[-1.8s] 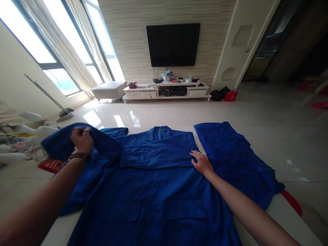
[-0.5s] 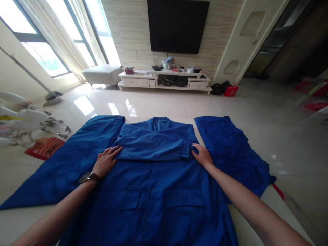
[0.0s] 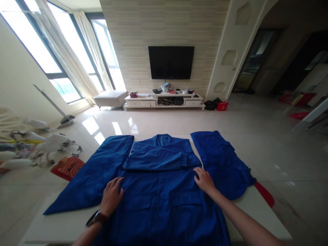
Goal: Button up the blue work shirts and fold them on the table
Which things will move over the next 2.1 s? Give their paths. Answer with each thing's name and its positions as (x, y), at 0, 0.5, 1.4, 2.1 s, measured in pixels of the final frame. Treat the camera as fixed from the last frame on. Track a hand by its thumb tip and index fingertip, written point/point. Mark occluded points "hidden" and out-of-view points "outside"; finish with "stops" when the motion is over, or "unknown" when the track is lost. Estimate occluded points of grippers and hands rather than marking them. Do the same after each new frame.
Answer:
plain blue work shirt: (159, 184) (162, 185) (155, 210) (160, 185)
left hand: (121, 189)/(123, 180) outside (64, 217)/(66, 210) (138, 182)/(137, 175)
right hand: (198, 177)/(194, 173) (229, 241)/(224, 242) (251, 206)/(245, 204) (191, 190)/(190, 182)

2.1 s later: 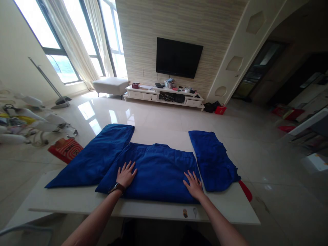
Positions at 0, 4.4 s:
plain blue work shirt: (156, 174) (220, 169)
blue work shirt with yellow reflective stripes: (97, 157) (106, 170)
left hand: (137, 169)/(136, 162) (136, 183)/(137, 180)
right hand: (184, 180)/(184, 174) (174, 216)/(173, 217)

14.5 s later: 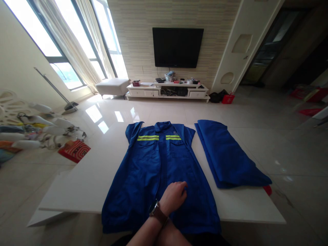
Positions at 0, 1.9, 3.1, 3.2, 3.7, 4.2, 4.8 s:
left hand: (184, 191)/(189, 190) (185, 193)/(189, 191) (186, 194)/(189, 193) (186, 194)/(190, 193) (185, 191)/(188, 190) (172, 177)/(175, 177) (161, 169)/(164, 179)

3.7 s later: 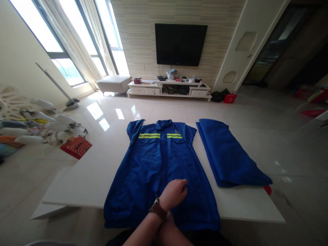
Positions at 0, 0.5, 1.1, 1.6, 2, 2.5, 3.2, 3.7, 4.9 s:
left hand: (186, 189)/(189, 188) (173, 175)/(177, 175) (162, 166)/(166, 177) (172, 172)/(183, 198) (166, 168)/(168, 177) (174, 169)/(174, 171) (171, 172)/(169, 177) (172, 174)/(167, 178) (153, 189)/(156, 186)

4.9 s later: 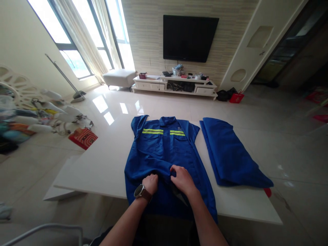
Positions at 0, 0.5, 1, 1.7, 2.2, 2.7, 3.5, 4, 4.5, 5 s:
blue work shirt with yellow reflective stripes: (166, 165) (166, 166) (166, 168) (164, 170) (166, 174) stops
left hand: (155, 181)/(158, 180) (141, 186)/(143, 183) unknown
right hand: (174, 176)/(170, 172) (164, 189)/(162, 179) (166, 184)/(166, 179) (168, 191)/(168, 189) (167, 181)/(167, 177) (168, 184)/(168, 183) (165, 191)/(164, 188) stops

